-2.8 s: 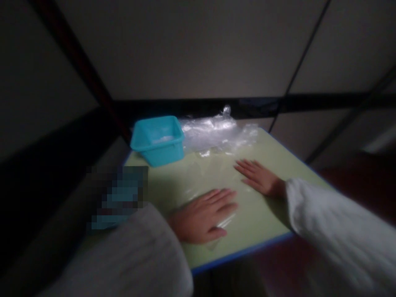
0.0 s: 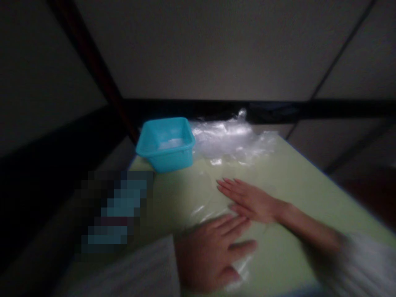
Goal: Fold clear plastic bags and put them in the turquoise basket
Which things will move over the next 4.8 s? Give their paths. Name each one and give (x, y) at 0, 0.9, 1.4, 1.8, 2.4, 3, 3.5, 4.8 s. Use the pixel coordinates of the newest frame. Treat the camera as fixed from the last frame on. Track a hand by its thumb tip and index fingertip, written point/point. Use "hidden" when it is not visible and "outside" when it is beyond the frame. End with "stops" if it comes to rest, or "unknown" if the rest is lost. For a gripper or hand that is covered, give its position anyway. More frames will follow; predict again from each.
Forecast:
clear plastic glove-shaped bag: (220, 210) (220, 210) (220, 210) (220, 210) (224, 224) (225, 224) stops
left hand: (242, 283)/(259, 247) (210, 203)/(215, 184) (217, 222)/(213, 185) (203, 190)/(200, 176) (200, 186)/(205, 180) (203, 187)/(208, 180) (206, 190)/(209, 178) (209, 194)/(203, 175)
right hand: (232, 210)/(218, 188) (236, 216)/(223, 188) unknown

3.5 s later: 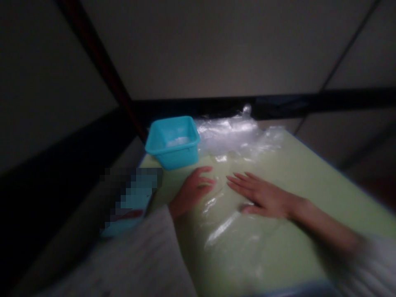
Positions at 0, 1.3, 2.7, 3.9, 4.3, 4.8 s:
clear plastic glove-shaped bag: (231, 218) (232, 219) (237, 220) (248, 218) (250, 217) (248, 207)
left hand: (211, 186)/(214, 174) (215, 189)/(208, 171) (216, 204)/(223, 193) (244, 261)/(253, 243) (235, 243)/(244, 239) (216, 199)/(222, 190)
right hand: (243, 216)/(228, 184) (243, 212)/(228, 184) (254, 191)/(248, 191) (247, 193)/(239, 187) (253, 182)/(250, 181) (260, 171)/(261, 174)

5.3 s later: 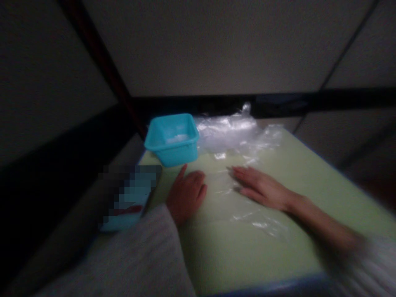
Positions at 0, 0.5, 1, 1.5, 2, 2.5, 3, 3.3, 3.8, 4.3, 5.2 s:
clear plastic glove-shaped bag: (236, 200) (236, 199) (237, 199) (237, 199) (234, 197) (230, 190) (228, 188) (229, 188) (231, 193) (239, 205) (247, 213)
left hand: (205, 187)/(209, 182) (221, 195)/(218, 175) (218, 207)/(212, 178) (228, 234)/(235, 194) (229, 239)/(238, 200) (230, 243)/(241, 215) (235, 254)/(250, 218) (236, 256)/(248, 219) (224, 222)/(231, 213) (251, 280)/(258, 244) (245, 269)/(258, 238)
right hand: (241, 194)/(231, 174) (238, 204)/(229, 176) (250, 184)/(248, 163) (249, 198)/(238, 178) (266, 227)/(261, 230) (269, 202)/(256, 203) (253, 186)/(244, 181) (251, 180)/(246, 175) (251, 174)/(248, 176) (246, 185)/(235, 181) (247, 188)/(233, 183)

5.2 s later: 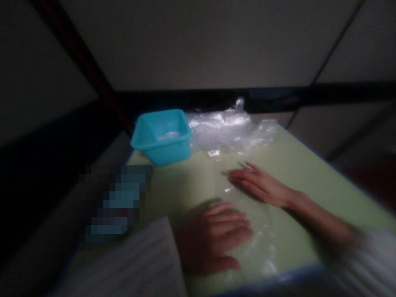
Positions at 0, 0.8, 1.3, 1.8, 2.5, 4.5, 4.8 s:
clear plastic glove-shaped bag: (243, 210) (237, 215) (236, 216) (236, 216) (236, 206) (238, 193) (233, 183)
left hand: (242, 269)/(254, 235) (219, 216)/(224, 186) (210, 195)/(216, 174) (205, 184)/(212, 178) (210, 187)/(218, 191) (217, 202)/(206, 214) (213, 189)/(211, 202)
right hand: (242, 185)/(229, 180) (250, 170)/(241, 169) (253, 170)/(243, 173) (248, 175)/(239, 171) (261, 278)/(264, 271) (261, 191)/(245, 199) (259, 194)/(248, 190)

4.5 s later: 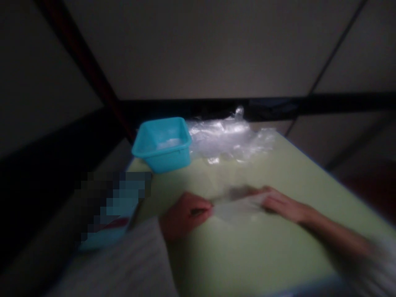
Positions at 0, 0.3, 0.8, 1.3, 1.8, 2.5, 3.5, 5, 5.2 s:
clear plastic glove-shaped bag: (236, 203) (232, 193) (227, 188) (224, 192) (226, 191) (227, 194) (227, 195) stops
left hand: (215, 212)/(204, 224) (212, 198)/(209, 211) (213, 194)/(209, 203) unknown
right hand: (260, 201)/(244, 209) (258, 204)/(247, 200) (245, 188)/(250, 196) (247, 192)/(247, 175) (249, 195)/(249, 181) (252, 200)/(246, 183) (251, 209)/(243, 186) (247, 243)/(231, 195) (248, 245)/(230, 197)

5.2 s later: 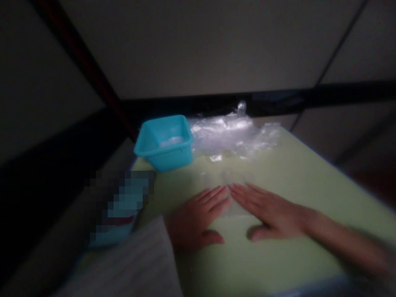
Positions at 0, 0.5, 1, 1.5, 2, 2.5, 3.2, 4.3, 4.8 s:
clear plastic glove-shaped bag: (230, 196) (230, 195) (229, 195) (229, 195) (230, 196) (234, 194) (235, 194) (240, 202) (239, 200)
left hand: (227, 248)/(233, 202) (225, 253)/(237, 213) (225, 210)/(229, 187) (223, 212)/(228, 189) (222, 221)/(228, 192) (227, 246)/(235, 206) (223, 230)/(231, 203) (218, 194)/(216, 206) (219, 210)/(211, 184)
right hand: (252, 242)/(233, 195) (255, 241)/(236, 191) (236, 213)/(226, 182) (236, 216)/(230, 181) (252, 223)/(241, 210) (261, 220)/(269, 222) (264, 212)/(258, 213) (264, 184)/(267, 187) (256, 177)/(261, 181)

